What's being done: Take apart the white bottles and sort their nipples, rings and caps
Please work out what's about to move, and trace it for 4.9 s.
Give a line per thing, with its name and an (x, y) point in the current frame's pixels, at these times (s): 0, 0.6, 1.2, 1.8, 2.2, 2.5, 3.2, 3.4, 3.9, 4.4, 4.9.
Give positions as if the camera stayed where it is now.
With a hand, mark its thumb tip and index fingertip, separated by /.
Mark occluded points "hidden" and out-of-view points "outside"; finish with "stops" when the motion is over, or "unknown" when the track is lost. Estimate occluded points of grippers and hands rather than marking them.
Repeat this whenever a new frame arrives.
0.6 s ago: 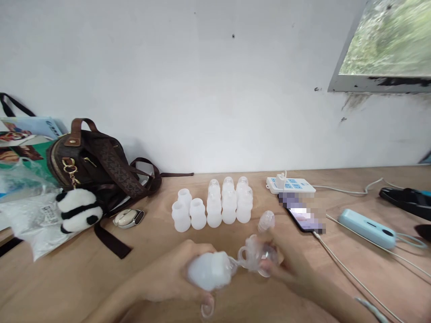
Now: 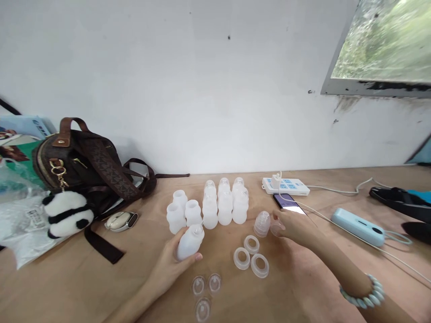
white plastic bottle: (190, 243) (207, 247) (217, 263) (216, 261) (211, 261) (179, 274) (190, 240) (189, 241) (194, 231) (194, 220) (193, 219)
white plastic bottle: (193, 214) (193, 214) (193, 214) (193, 214) (193, 214) (193, 214) (193, 214) (193, 214) (192, 210) (194, 201) (195, 197)
translucent screw ring: (197, 232) (219, 241) (234, 261) (231, 260) (230, 260) (242, 259) (240, 246) (240, 246) (240, 244) (239, 243) (236, 242)
clear silicone nipple: (199, 230) (226, 237) (244, 263) (242, 260) (240, 261) (254, 263) (250, 251) (250, 250) (250, 248) hidden hidden
left hand: (201, 250)/(198, 233) (212, 256)/(213, 236) (218, 260)/(226, 246) (214, 267)/(223, 245) (222, 289)/(223, 262) (193, 281)/(210, 277) (197, 251)/(195, 238) (187, 255)/(182, 240) (192, 249)/(200, 247) (195, 237)/(201, 235) (197, 235)/(202, 233)
right hand: (281, 229)/(278, 227) (243, 240)/(238, 231) (228, 277)/(231, 260) (229, 273)/(226, 250) (234, 266)/(227, 254) (252, 266)/(240, 275) (247, 250)/(238, 243) (246, 250)/(239, 242) (245, 248)/(238, 238) (243, 248)/(236, 238) (242, 248)/(233, 237)

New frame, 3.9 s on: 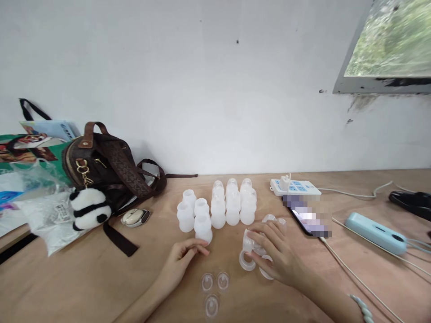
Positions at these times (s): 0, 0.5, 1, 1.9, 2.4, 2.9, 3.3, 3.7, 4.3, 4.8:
white plastic bottle: (203, 229) (202, 219) stops
white plastic bottle: (201, 209) (203, 200) (203, 197) stops
translucent screw ring: (249, 243) (247, 242) (244, 241) (237, 246) (237, 247) (236, 250) (237, 255) (240, 259) (255, 231) (257, 238)
clear silicone nipple: (258, 248) hidden hidden (243, 247) (243, 247) (242, 250) (245, 257) (245, 261) (228, 248) (195, 267)
left hand: (201, 247)/(209, 245) (203, 235)/(209, 233) (205, 233)/(210, 232) (241, 244)/(245, 250) (239, 243)/(245, 249) (241, 250)/(242, 251) (242, 252)/(240, 254) (236, 260)/(238, 257) (226, 250)/(221, 253) (199, 256)/(191, 264)
right hand: (253, 248)/(246, 238) (251, 248)/(244, 237) (249, 247)/(241, 236) (246, 253)/(238, 248) (245, 254)/(238, 251) (246, 257)/(239, 256) (241, 266)/(234, 250) (239, 272)/(238, 254) (259, 233)/(252, 226) (263, 243)/(254, 236)

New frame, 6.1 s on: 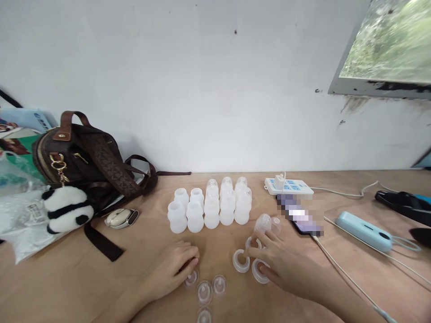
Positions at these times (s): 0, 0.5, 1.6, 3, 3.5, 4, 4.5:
translucent screw ring: (241, 260) (242, 260) (238, 273) (236, 268) stops
translucent screw ring: (253, 246) (253, 246) (247, 255) stops
translucent screw ring: (261, 271) (260, 272) (255, 292) stops
clear silicone nipple: (191, 277) (192, 277) (191, 277) (184, 301) (194, 301) (195, 309) (201, 319)
clear silicone nipple: (204, 316) (204, 316) (204, 316) (204, 316) (204, 316) (215, 310) (224, 304)
left hand: (198, 256)/(191, 270) (198, 256)/(190, 270) (198, 256)/(190, 271) (177, 313)/(185, 300) outside/(197, 289) outside/(210, 286) outside/(210, 295)
right hand: (267, 265)/(248, 262) (275, 264)/(245, 259) (260, 276)/(244, 276) (256, 258)/(252, 263) (228, 295)/(230, 305) (218, 310)/outside (216, 322)/(224, 286)

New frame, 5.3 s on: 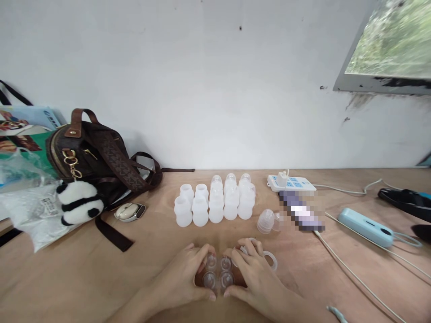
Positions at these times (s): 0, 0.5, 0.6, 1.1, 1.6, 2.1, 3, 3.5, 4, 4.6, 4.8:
white plastic bottle: (216, 207) (216, 207) (216, 207) (217, 203) (218, 223) (212, 265) (198, 241) (202, 242) (216, 268) stops
clear dome cap: (216, 188) (216, 188) (216, 188) (218, 182) (243, 204) (248, 256) (289, 201) (279, 217) stops
translucent screw ring: hidden hidden hidden hidden (233, 211) (236, 258) (216, 228) (222, 231) (242, 260) (238, 256) (240, 260)
clear silicone nipple: hidden hidden hidden hidden hidden (249, 255) (225, 220) (231, 225) (251, 259) (249, 253) (250, 259)
left hand: (218, 300)/(214, 265) (217, 307)/(214, 267) (216, 306)/(216, 264) (213, 315)/(216, 246) (206, 251)/(201, 225) (213, 282)/(216, 247) (197, 245)/(201, 231) (203, 249)/(200, 232) (218, 282)/(220, 254) (216, 272)/(216, 252) (215, 275)/(215, 253)
right hand: (222, 293)/(226, 264) (222, 316)/(222, 262) (225, 320)/(222, 258) (214, 189)/(219, 182) (233, 204)/(238, 204) (237, 256)/(247, 255) (285, 201)/(287, 198) (278, 212)/(270, 203) (235, 262)/(240, 262) (237, 275)/(234, 248) (236, 274)/(231, 246)

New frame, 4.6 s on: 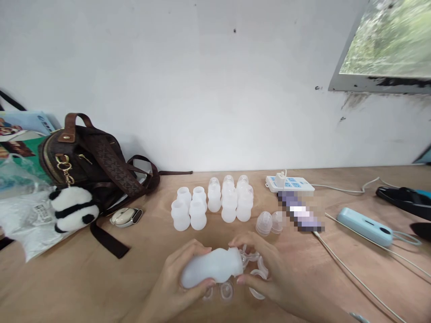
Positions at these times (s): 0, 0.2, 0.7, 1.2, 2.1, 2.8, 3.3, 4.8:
white plastic bottle: (210, 268) (212, 271) (201, 245) (207, 247) (213, 214) stops
translucent screw ring: (236, 261) (239, 265) (236, 271) (227, 274) (217, 215) (228, 265) (233, 271) (255, 240)
clear silicone nipple: (247, 257) (249, 264) (249, 268) (238, 271) (222, 215) (234, 265) (244, 271) (199, 272)
left hand: (214, 278)/(213, 258) (213, 282)/(213, 258) (198, 241)/(203, 242) (208, 257)/(208, 238) (200, 251)/(202, 235) (227, 260)/(237, 273) (246, 268)/(247, 273) (200, 260)/(194, 272)
right hand: (235, 281)/(232, 253) (234, 279)/(229, 251) (241, 286)/(233, 238) (228, 292)/(221, 250) (213, 222)/(214, 209) (237, 274)/(229, 265) (239, 291)/(235, 259) (265, 246)/(249, 244)

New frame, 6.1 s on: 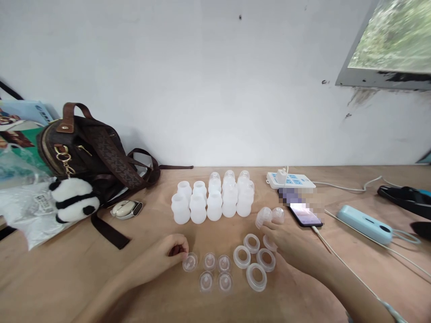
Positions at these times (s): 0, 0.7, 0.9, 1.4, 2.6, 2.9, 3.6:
white plastic bottle: (215, 182) (215, 182) (215, 182) (214, 183) (179, 228) (186, 230) (208, 266)
clear dome cap: (215, 177) (215, 177) (215, 177) (215, 173) (295, 195) (279, 216) (280, 214)
clear silicone nipple: (190, 262) (192, 278) (192, 279) (192, 279) (192, 279) (192, 279) hidden
left hand: (191, 252)/(185, 260) (192, 268)/(194, 266) (189, 270)/(193, 266) (192, 252)/(191, 259) (176, 226)/(175, 231) (183, 229)/(180, 230) (208, 279)/(203, 254)
right hand: (288, 243)/(266, 242) (265, 233)/(259, 241) (250, 212)/(245, 218) (212, 183)/(213, 177) (289, 200)/(292, 197) (284, 203)/(286, 195) (229, 256)/(229, 254)

